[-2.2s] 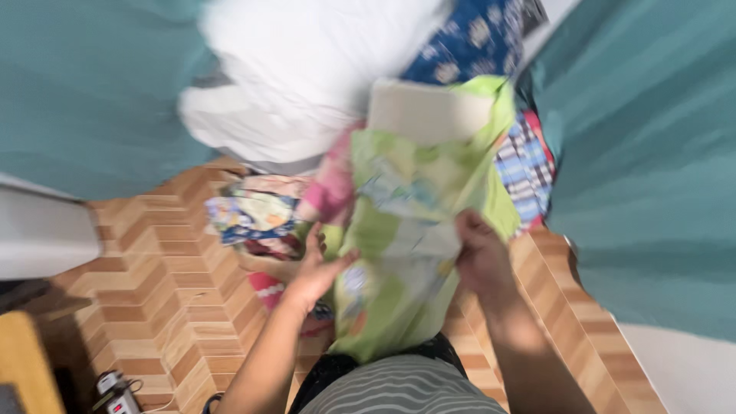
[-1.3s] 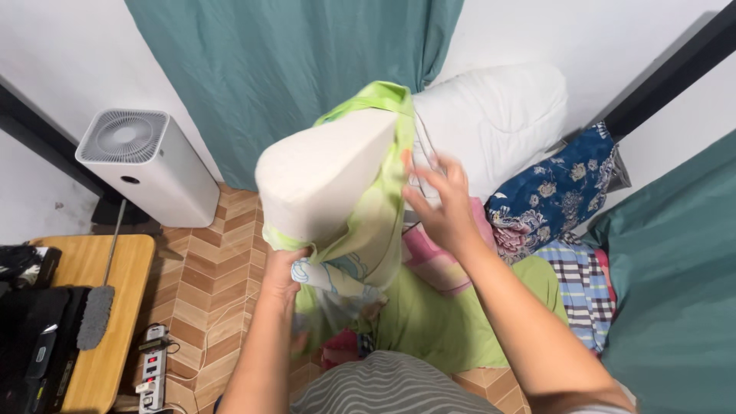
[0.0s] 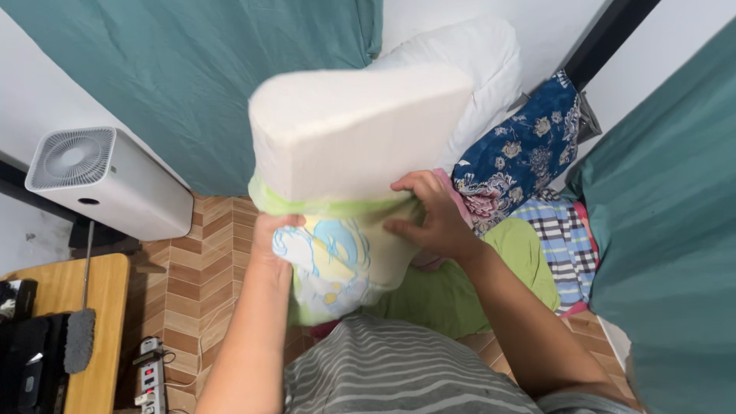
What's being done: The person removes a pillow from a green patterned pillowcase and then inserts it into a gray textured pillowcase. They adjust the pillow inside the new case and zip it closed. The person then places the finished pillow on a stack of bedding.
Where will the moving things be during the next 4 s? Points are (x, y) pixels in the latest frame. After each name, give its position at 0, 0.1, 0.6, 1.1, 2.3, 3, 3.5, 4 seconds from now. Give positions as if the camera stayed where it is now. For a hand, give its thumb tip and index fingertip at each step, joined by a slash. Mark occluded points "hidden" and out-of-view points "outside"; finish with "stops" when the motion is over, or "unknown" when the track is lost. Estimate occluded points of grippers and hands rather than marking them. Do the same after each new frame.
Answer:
green cartoon-print pillowcase: (333, 255) (334, 252) (332, 247) (345, 255) (377, 263) (400, 283) (363, 264) (331, 283)
cream contoured foam pillow: (351, 149) (348, 139) (339, 122) (393, 151) (414, 197) (432, 169) (430, 130) (374, 146)
thin off-white pillow: hidden hidden (405, 206) (429, 220) hidden hidden hidden hidden
left hand: (298, 218)/(301, 187) (299, 209)/(303, 178) (286, 181)/(295, 158) (318, 185)/(321, 143) (348, 191)/(339, 191) (377, 226)/(358, 179) (368, 205)/(363, 191) (330, 199)/(319, 194)
right hand: (393, 220)/(398, 193) (386, 225)/(397, 209) (405, 255)/(413, 252) (416, 232)/(454, 176) (430, 213)/(451, 209) (468, 173)/(502, 160) (408, 223)/(417, 217) (405, 274)/(416, 282)

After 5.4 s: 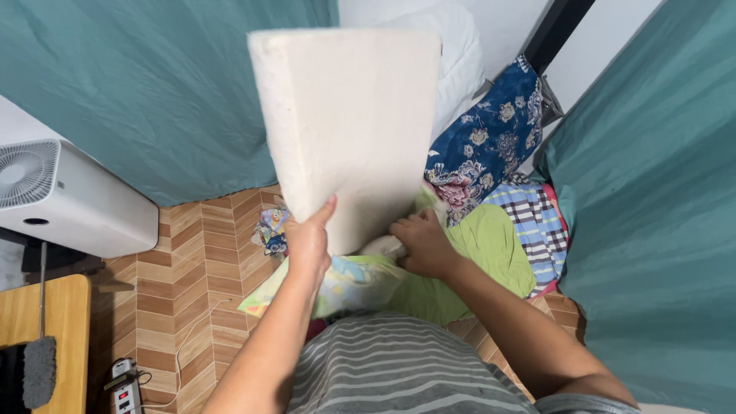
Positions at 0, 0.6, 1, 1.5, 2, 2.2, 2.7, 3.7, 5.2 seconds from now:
green cartoon-print pillowcase: (345, 285) (288, 290) (297, 289) (334, 218) (328, 249) (285, 250) (246, 265) (281, 273) (443, 290)
cream contoured foam pillow: (351, 138) (411, 197) (396, 214) (501, 151) (474, 184) (446, 180) (422, 156) (368, 155) (363, 169)
thin off-white pillow: (383, 246) (430, 257) (415, 272) (519, 241) (512, 252) (484, 247) (441, 210) (373, 196) (363, 212)
left hand: (335, 200)/(326, 188) (369, 264)/(366, 253) (364, 266)/(364, 246) (271, 195)/(278, 210) (205, 216)/(221, 215) (126, 251)/(144, 246) (203, 265)/(220, 269) (264, 239)/(272, 240) (325, 254)/(319, 248)
right hand: (397, 259)/(392, 237) (462, 241)/(459, 205) (441, 258)/(441, 233) (590, 220)/(597, 189) (590, 211)/(597, 193) (568, 205)/(572, 194) (476, 171)/(498, 169) (426, 170)/(449, 160) (467, 277)/(476, 269)

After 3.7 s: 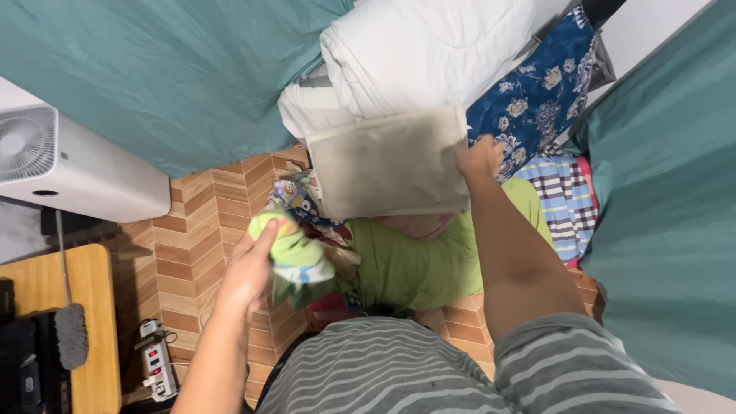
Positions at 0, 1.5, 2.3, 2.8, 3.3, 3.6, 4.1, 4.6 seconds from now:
green cartoon-print pillowcase: (290, 255) (457, 271) (479, 246) stops
cream contoured foam pillow: (385, 124) (378, 140) (378, 140) (375, 145) (373, 133) (493, 39) (524, 53) (509, 77)
thin off-white pillow: (389, 170) (377, 187) (377, 187) (375, 196) (368, 192) (512, 125) (457, 84) (454, 101)
left hand: (272, 226)/(281, 224) (337, 237)/(331, 229) (329, 272)/(323, 268) (326, 288)/(321, 287) (349, 281)/(345, 280) (353, 273)/(350, 272) (343, 295)/(339, 296) (336, 299)/(334, 301)
right hand: (449, 147)/(476, 135) (484, 262)/(495, 254) (451, 211)/(473, 184) (415, 171)/(432, 155) (404, 161)/(417, 157) (579, 96)/(601, 75) (472, 84)/(473, 60) (410, 130)/(406, 123)

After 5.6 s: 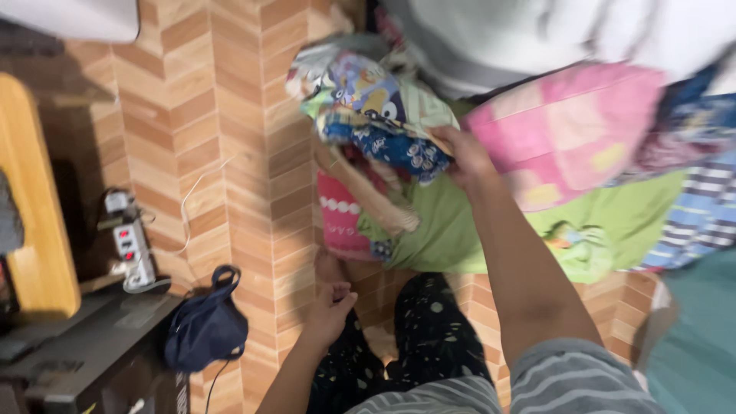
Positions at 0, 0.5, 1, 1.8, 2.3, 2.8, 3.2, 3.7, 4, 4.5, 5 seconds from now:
gray textured pillowcase: (333, 53) (333, 53) (333, 53) (333, 53) (333, 53) (333, 53) (317, 38) (397, 9) hidden hidden hidden
blue floral pillowcase: (385, 147) (427, 263) (441, 263) (493, 317) (235, 215) (306, 205) (316, 212) (365, 177) (397, 255) stops
multicolored cartoon patchwork cloth: (374, 94) (453, 236) (496, 239) hidden hidden hidden hidden hidden hidden hidden hidden
left hand: (353, 295)/(347, 288) (422, 258)/(405, 223) (399, 241)/(395, 232) (406, 237)/(369, 188) (232, 241)/(190, 224) (307, 237)/(295, 226) (316, 244)/(304, 230) (363, 223)/(324, 194) (459, 277)/(419, 207) outside/(730, 400) outside/(593, 391)
right hand: (436, 131)/(428, 132) (470, 213)/(447, 216) (486, 160)/(470, 171) outside (507, 201)/(503, 191) (364, 137)/(358, 127) (338, 90)/(332, 74) (460, 115)/(454, 78) (547, 262)/(545, 248) outside outside

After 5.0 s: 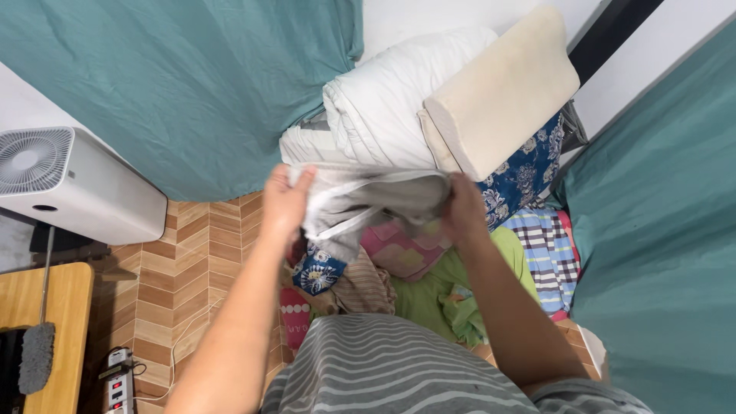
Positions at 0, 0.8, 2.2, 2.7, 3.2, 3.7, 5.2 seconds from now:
gray textured pillowcase: (368, 201) (387, 204) (381, 217) (352, 235) (387, 243) (364, 237) (368, 232)
left hand: (315, 167)/(312, 172) (263, 196)/(253, 173) (322, 191)/(341, 188) (330, 200)/(360, 188) (366, 246)/(369, 231) (287, 203)/(361, 189) (341, 216)/(333, 192)
right hand: (448, 187)/(443, 179) (509, 160)/(506, 157) (426, 194)/(427, 191) (396, 209)/(382, 196) (426, 180)/(414, 186) (393, 205)/(392, 209) (391, 198)/(385, 194)

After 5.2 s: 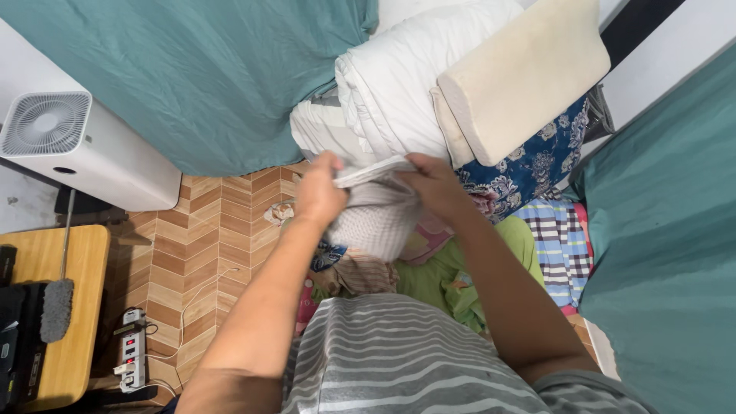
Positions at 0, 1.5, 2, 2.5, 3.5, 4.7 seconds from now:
gray textured pillowcase: (374, 209) (399, 207) (414, 205) (381, 218) (386, 198) (397, 182)
left hand: (347, 191)/(340, 167) (342, 193)/(348, 191) (339, 173)/(350, 179) (343, 163)/(401, 179) (250, 157)/(300, 157) (337, 235)/(341, 219)
right hand: (400, 176)/(393, 171) (462, 154)/(445, 163) (510, 154)/(486, 155) (422, 178)/(399, 170) (533, 163)/(513, 155) (467, 126)/(467, 130)

